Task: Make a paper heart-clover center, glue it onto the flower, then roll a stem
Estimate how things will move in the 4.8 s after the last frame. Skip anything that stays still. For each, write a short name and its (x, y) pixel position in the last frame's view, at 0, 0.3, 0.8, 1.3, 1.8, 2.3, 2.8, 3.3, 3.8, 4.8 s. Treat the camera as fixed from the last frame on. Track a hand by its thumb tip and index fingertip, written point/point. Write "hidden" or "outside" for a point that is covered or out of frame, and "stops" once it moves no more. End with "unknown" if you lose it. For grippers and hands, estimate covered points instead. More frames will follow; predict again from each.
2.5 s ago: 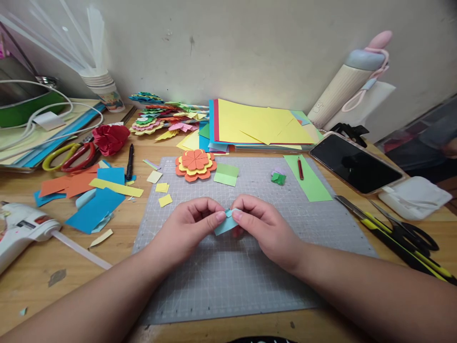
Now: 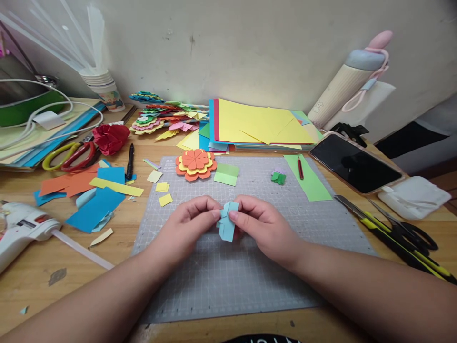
light blue folded paper piece: (228, 221) (231, 218) (237, 213) (237, 217) (239, 216) (238, 220) stops
left hand: (224, 211)/(219, 222) (229, 218)/(220, 227) (231, 216)/(232, 219) (233, 221)/(230, 224) (232, 219)/(232, 222) (233, 224)/(226, 232) (231, 220)/(224, 233) (232, 222)/(224, 238) (231, 227)/(225, 240) (227, 227)/(220, 234)
right hand: (227, 213)/(233, 227) (225, 218)/(234, 226) (230, 209)/(238, 224) (230, 219)/(246, 231) (231, 214)/(243, 228) (230, 221)/(245, 234) (230, 227)/(236, 237) (228, 225)/(236, 239) stops

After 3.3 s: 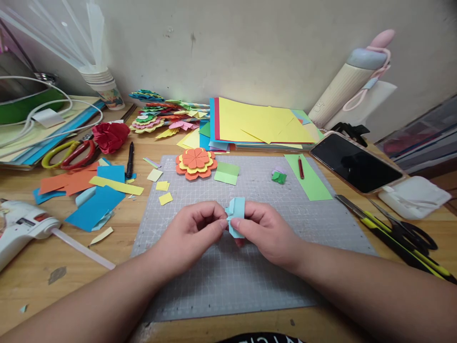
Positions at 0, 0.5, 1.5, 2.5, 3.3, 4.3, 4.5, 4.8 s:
light blue folded paper piece: (236, 216) (236, 219) (236, 218) (237, 212) (231, 220) (239, 225) (241, 227) (240, 231)
left hand: (233, 221)/(225, 237) (232, 226)/(225, 239) (228, 226)/(221, 233) (231, 218)/(225, 227) (236, 219)/(222, 239) (231, 218)/(229, 222) (231, 216)/(231, 227) (233, 226)/(231, 229)

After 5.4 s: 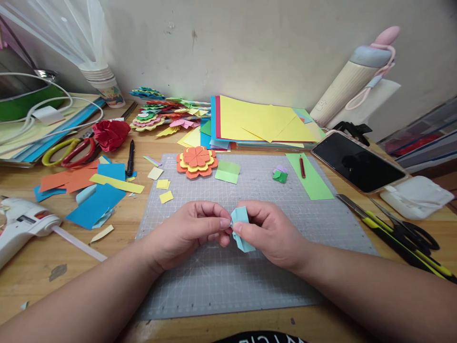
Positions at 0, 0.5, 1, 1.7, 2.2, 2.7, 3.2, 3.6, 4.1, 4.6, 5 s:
light blue folded paper piece: (241, 228) (238, 231) (237, 227) (235, 230) (238, 223) (238, 223) (238, 222) (235, 223) (230, 219) (232, 218) (236, 208)
left hand: (236, 224)/(233, 227) (232, 226)/(226, 232) (228, 221)/(219, 235) (226, 228)/(220, 239) (230, 214)/(224, 223) (233, 213)/(229, 221) (231, 209)/(226, 225) (227, 209)/(221, 231) (225, 207)/(217, 230) (230, 216)/(217, 237) (222, 209)/(222, 202)
right hand: (231, 229)/(241, 238) (229, 234)/(240, 243) (228, 224)/(242, 235) (228, 228)/(244, 239) (232, 217)/(241, 232) (230, 217)/(237, 232) (231, 214)/(234, 232) (229, 215)/(236, 235) (225, 225)/(230, 238) (228, 224)/(232, 236) (237, 212)/(247, 229)

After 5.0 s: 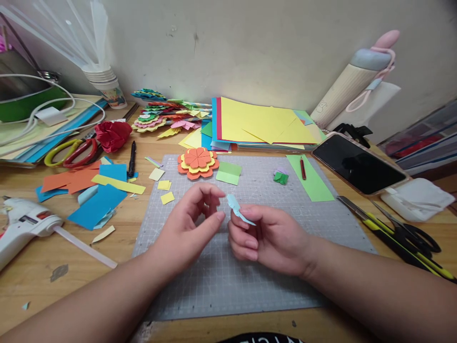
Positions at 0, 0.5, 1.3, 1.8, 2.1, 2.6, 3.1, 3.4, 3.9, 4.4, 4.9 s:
light blue folded paper piece: (238, 210) (232, 213) (235, 230) (232, 212) (234, 209) (232, 210) (235, 213) (237, 217) (231, 210) (239, 205) (234, 204)
left hand: (223, 210)/(224, 203) (234, 215)/(226, 219) (233, 220)/(226, 228) (230, 208)/(223, 212) (231, 209)/(227, 214) (225, 207)/(221, 209) (224, 213)/(225, 217) (223, 219)/(224, 227) (215, 218)/(216, 231) (235, 214)/(229, 218) (231, 210)/(221, 220)
right hand: (239, 213)/(248, 230) (233, 210)/(234, 208) (234, 219)/(246, 231) (236, 202)/(240, 212) (231, 206)/(234, 211) (232, 208)/(234, 208) (235, 217)/(239, 215) (233, 227)/(239, 223) (248, 193)/(234, 217) (238, 205)/(241, 221) (231, 216)/(233, 222)

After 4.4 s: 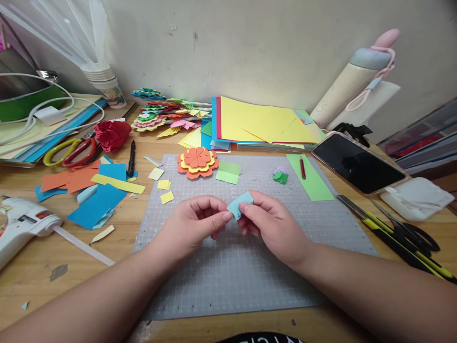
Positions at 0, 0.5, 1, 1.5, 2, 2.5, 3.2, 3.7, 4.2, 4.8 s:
light blue folded paper piece: (239, 205) (234, 204) (235, 204) (236, 209) (238, 210) (238, 216) (232, 208) (227, 204) (225, 212) (225, 213)
left hand: (235, 213)/(229, 218) (231, 210)/(221, 220) (230, 207)/(222, 220) (232, 211)/(219, 226) (236, 218)/(228, 239) (234, 227)/(225, 251) (230, 216)/(224, 233) (235, 219)/(225, 231) stops
right hand: (238, 204)/(241, 221) (231, 215)/(232, 221) (230, 211)/(230, 221) (228, 218)/(234, 230) (232, 216)/(234, 229) (231, 224)/(237, 238) (230, 219)/(234, 230) (235, 212)/(243, 223) (235, 219)/(247, 231) (236, 222)/(250, 227)

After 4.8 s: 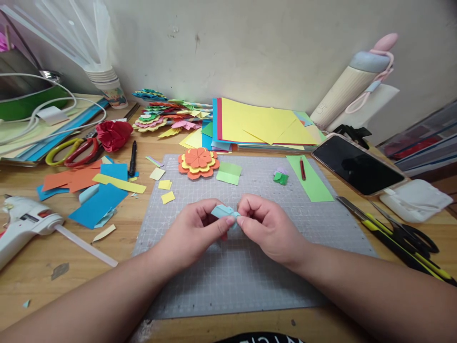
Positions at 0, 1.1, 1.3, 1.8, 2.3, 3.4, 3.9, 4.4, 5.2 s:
light blue folded paper piece: (226, 212) (230, 223) (230, 220) (234, 224) (234, 224) (232, 216) (226, 211) (225, 204) (230, 209)
left hand: (236, 219)/(227, 229) (225, 223)/(220, 229) (226, 208)/(226, 221) (233, 224)/(230, 226) (231, 219)/(227, 227) (232, 217)/(222, 227) (234, 220)/(224, 224) (233, 211)/(221, 220) (238, 216)/(224, 226)
right hand: (236, 222)/(251, 227) (231, 227)/(239, 234) (235, 216)/(243, 223) (235, 222)/(243, 228) (236, 221)/(247, 229) (233, 215)/(244, 229) (232, 213)/(240, 222) (228, 214)/(235, 218) (232, 216)/(248, 225)

